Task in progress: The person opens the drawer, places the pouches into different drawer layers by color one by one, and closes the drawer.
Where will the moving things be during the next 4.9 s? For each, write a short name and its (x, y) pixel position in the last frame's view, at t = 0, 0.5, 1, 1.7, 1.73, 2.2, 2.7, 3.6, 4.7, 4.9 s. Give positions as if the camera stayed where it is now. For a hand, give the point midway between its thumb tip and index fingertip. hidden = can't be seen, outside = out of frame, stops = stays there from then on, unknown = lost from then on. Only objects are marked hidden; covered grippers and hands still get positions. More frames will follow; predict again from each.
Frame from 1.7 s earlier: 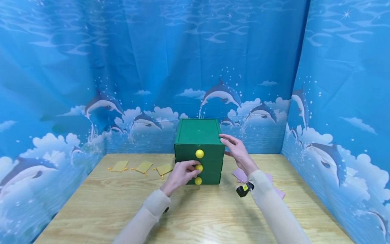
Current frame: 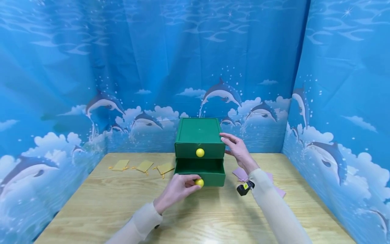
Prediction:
left hand: (201, 186) (202, 188) (202, 190) (194, 180) (193, 179) (184, 168) (173, 158) (166, 161) (160, 170) (161, 170)

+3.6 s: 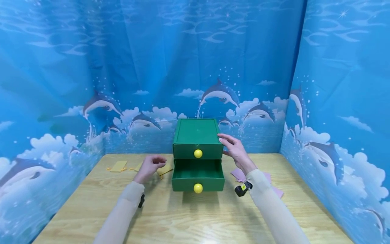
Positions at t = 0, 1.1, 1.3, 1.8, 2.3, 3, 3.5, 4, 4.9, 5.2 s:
yellow drawstring pouch: (165, 169) (165, 169) (165, 169) (165, 169) (164, 173) (165, 175) (164, 171) (163, 162) (159, 148) (159, 145)
left hand: (165, 162) (158, 171) (159, 171) (161, 171) (159, 175) (161, 173) (160, 168) (157, 160) (152, 147) (152, 144)

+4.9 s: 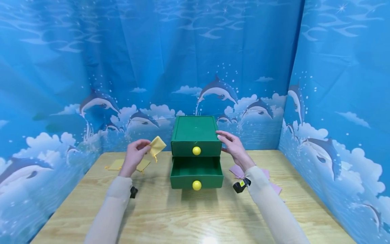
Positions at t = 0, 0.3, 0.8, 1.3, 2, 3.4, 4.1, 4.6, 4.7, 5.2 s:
yellow drawstring pouch: (157, 146) (157, 143) (158, 137) (166, 138) (184, 149) (202, 166) (203, 169) (204, 169) (207, 173) (207, 173)
left hand: (151, 145) (150, 142) (151, 137) (158, 138) (177, 147) (196, 165) stops

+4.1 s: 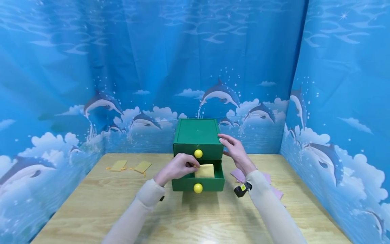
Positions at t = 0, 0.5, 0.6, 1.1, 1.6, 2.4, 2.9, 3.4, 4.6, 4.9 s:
left hand: (198, 170) (200, 171) (200, 171) (199, 169) (192, 158) (176, 152) (171, 153) (167, 154) (149, 159) (143, 162)

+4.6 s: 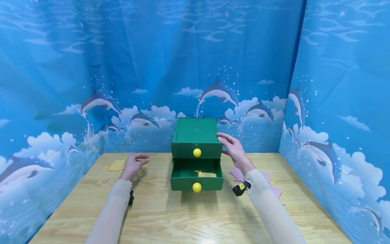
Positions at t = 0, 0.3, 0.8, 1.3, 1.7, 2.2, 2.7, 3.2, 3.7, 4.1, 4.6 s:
yellow drawstring pouch: (144, 166) (144, 166) (143, 166) (148, 168) (152, 171) (152, 174) (156, 172) (158, 166) (158, 162) (158, 161) (159, 157)
left hand: (147, 158) (141, 161) (139, 165) (144, 170) (145, 173) (146, 174) (150, 170) (153, 164) (152, 159) (153, 157) (153, 153)

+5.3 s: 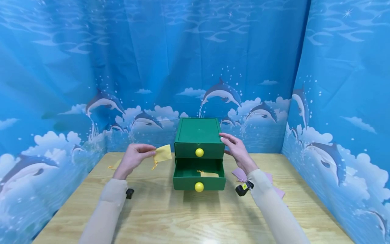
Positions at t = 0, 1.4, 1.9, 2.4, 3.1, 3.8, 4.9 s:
yellow drawstring pouch: (163, 153) (189, 160) (196, 166) (199, 170) (198, 173) stops
left hand: (156, 150) (181, 157) (189, 163) (194, 168) (195, 169) (188, 160) (162, 153)

